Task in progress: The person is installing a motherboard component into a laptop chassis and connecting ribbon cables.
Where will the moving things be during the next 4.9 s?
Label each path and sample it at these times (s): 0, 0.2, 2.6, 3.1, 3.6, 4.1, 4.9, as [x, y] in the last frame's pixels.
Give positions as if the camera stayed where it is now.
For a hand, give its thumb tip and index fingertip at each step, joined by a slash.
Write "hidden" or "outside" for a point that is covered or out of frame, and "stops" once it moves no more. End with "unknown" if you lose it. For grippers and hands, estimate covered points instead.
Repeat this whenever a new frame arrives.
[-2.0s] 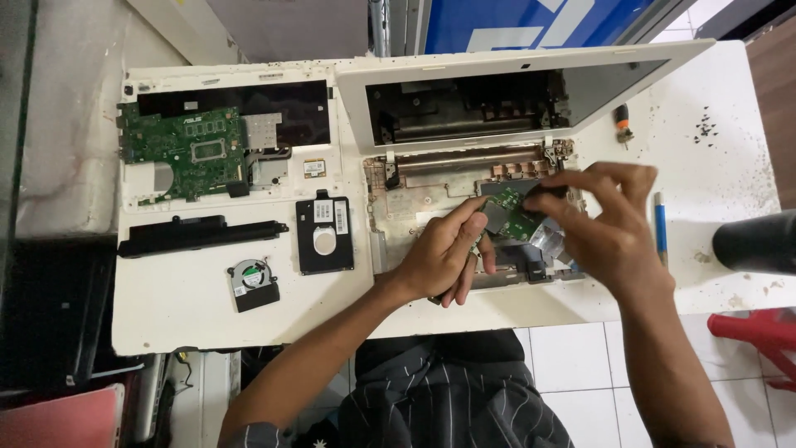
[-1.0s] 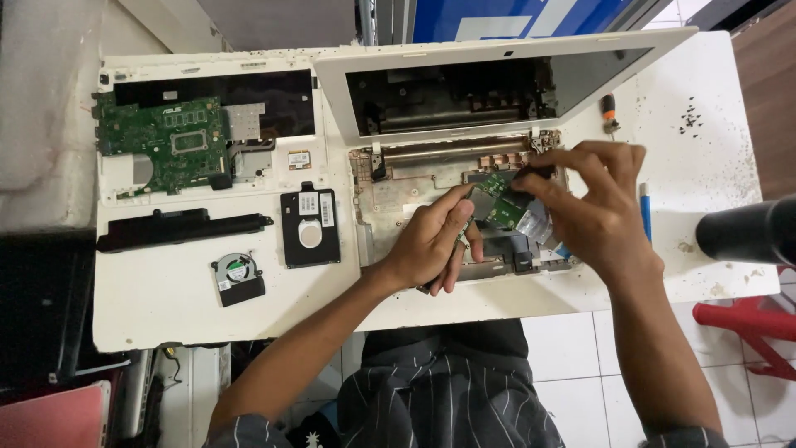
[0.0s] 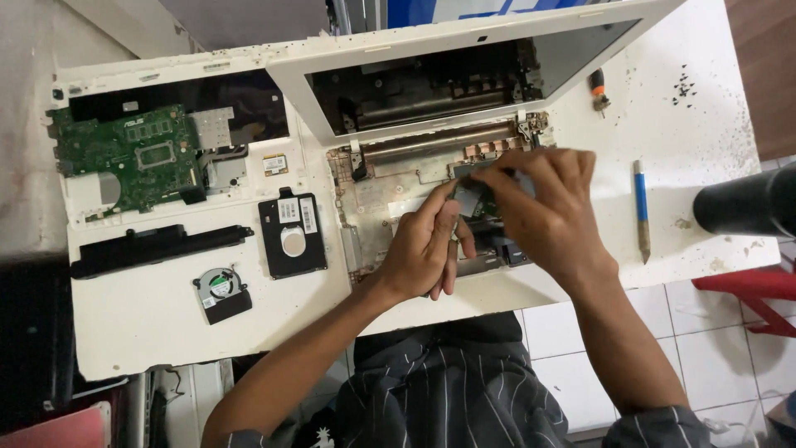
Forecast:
small green circuit board with ribbon cable: [476, 197] [471, 188] [465, 182] stops
small black cleaning pad: [485, 180] [461, 195] hidden hidden [546, 191] [487, 179] [481, 170]
left hand: [457, 210]/[469, 174] [455, 211]/[468, 177] [436, 198]/[452, 168] [434, 198]/[450, 168] [439, 201]/[450, 172] stops

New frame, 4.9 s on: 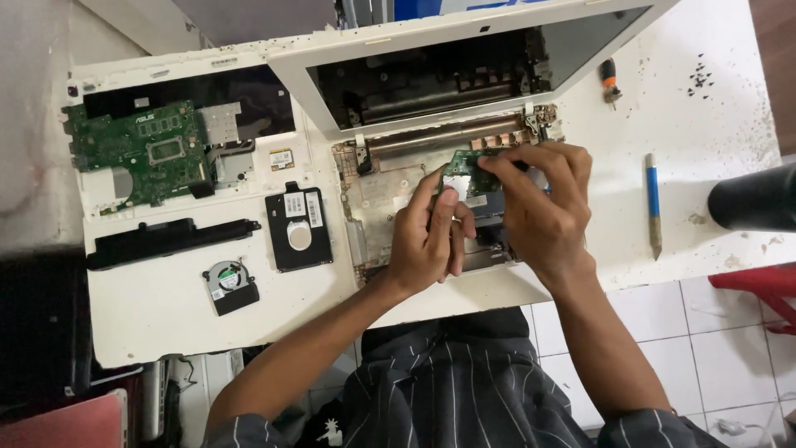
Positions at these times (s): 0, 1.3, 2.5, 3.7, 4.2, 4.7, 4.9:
small black cleaning pad: [493, 162] [533, 163] [487, 172] [484, 199] [481, 191] [495, 174] [495, 175]
right hand: [505, 156]/[485, 165] [552, 154]/[522, 157] [502, 173]/[485, 188] [500, 183]/[486, 197] [499, 181]/[477, 183] [503, 174]/[485, 187] [499, 179]/[483, 192]

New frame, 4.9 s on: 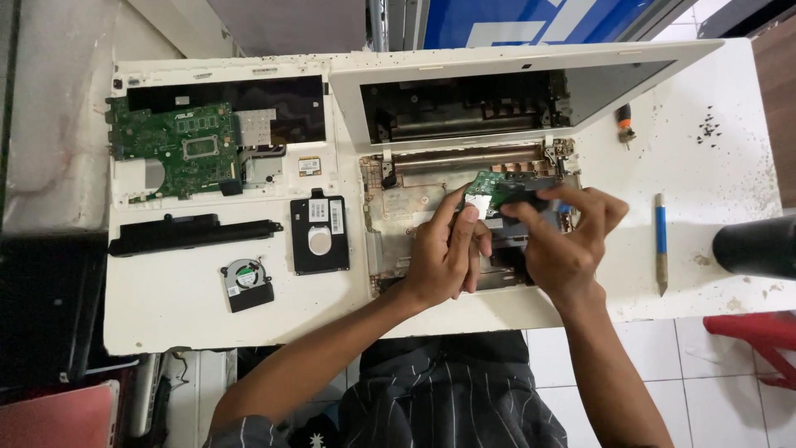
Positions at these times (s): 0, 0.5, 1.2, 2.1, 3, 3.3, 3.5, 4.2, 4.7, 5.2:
small black cleaning pad: [517, 200] [513, 207] [506, 220] [508, 202] [507, 198] [508, 199] [510, 206] stops
right hand: [521, 204]/[505, 216] [520, 205]/[504, 219] [523, 208]/[505, 220] [525, 196]/[507, 202] [499, 201]/[512, 217] [501, 209]/[518, 212] [502, 200]/[516, 187] [503, 196]/[507, 196] [493, 201]/[500, 201] [496, 198]/[506, 199]

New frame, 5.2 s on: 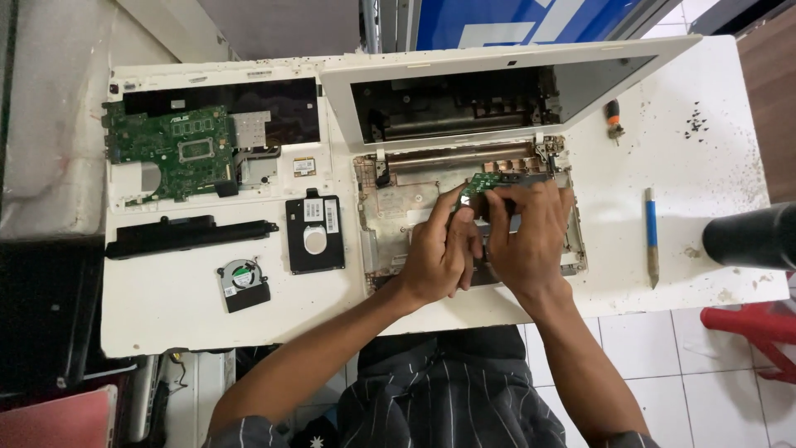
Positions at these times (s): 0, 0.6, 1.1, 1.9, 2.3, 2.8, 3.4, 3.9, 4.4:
small black cleaning pad: [498, 205] [522, 212] [475, 209] [509, 189] [496, 194] [502, 187] [482, 217] [487, 215] [501, 193]
right hand: [488, 193]/[498, 195] [515, 214]/[536, 203] [483, 212]/[471, 205] [520, 197]/[499, 190] [511, 199]/[489, 190] [513, 196]/[492, 195] [505, 212]/[487, 214] [510, 211]/[492, 213] [515, 195]/[496, 198]

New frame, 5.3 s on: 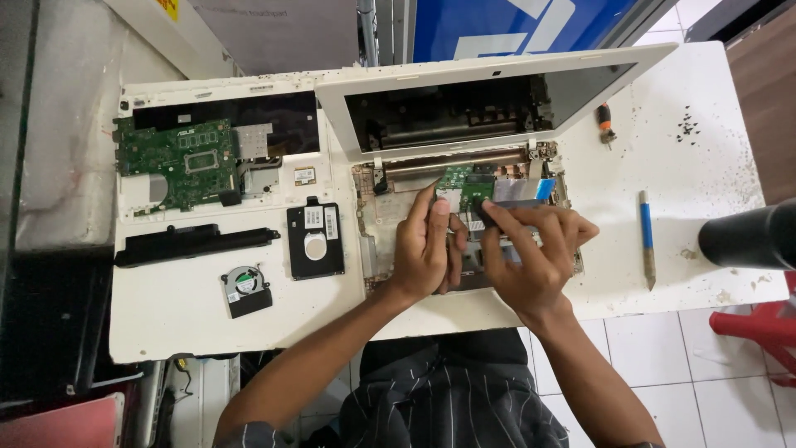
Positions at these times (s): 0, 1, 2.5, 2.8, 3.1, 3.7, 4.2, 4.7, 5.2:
small green circuit board with ribbon cable: [466, 188] [472, 192] [464, 195] [467, 197] [478, 200] [476, 199] [480, 202] [481, 201] [474, 194]
small black cleaning pad: [484, 208] [488, 201] [485, 194] [491, 184] [501, 168] [498, 179] [504, 174] [508, 172] [470, 206]
left hand: [440, 204]/[457, 178] [447, 210]/[466, 186] [458, 218]/[476, 194] stops
right hand: [499, 217]/[484, 211] [500, 217]/[485, 209] [494, 184]/[475, 199] [489, 180]/[470, 196] [507, 171]/[487, 187] [505, 178]/[484, 191] [509, 173]/[490, 186] [508, 176]/[489, 191] [492, 200]/[473, 205]

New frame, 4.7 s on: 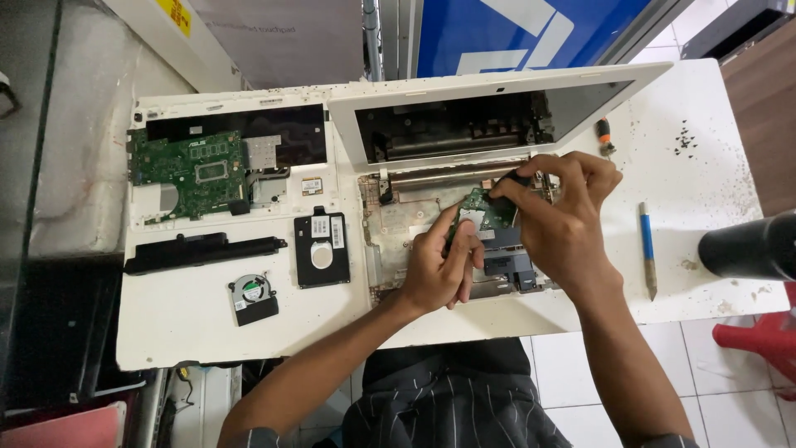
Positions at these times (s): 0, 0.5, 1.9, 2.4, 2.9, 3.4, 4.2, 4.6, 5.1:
small green circuit board with ribbon cable: [485, 212] [479, 205] [474, 208] stops
small black cleaning pad: [511, 184] [475, 217] [467, 216] [460, 230] [461, 233] [463, 237] [463, 227] [453, 242] [463, 238]
left hand: [463, 230]/[480, 205] [462, 229]/[478, 201] [462, 230]/[483, 217] [436, 220]/[482, 209] [429, 223]/[473, 212] [432, 219]/[474, 206] [440, 220]/[477, 204] stops
right hand: [512, 188]/[493, 202] [496, 211]/[477, 216] [494, 199]/[474, 211] [479, 228]/[464, 230] [470, 242]/[460, 242] [472, 238]/[467, 236] [475, 235]/[463, 235] [468, 244]/[462, 241] [468, 248]/[466, 243]

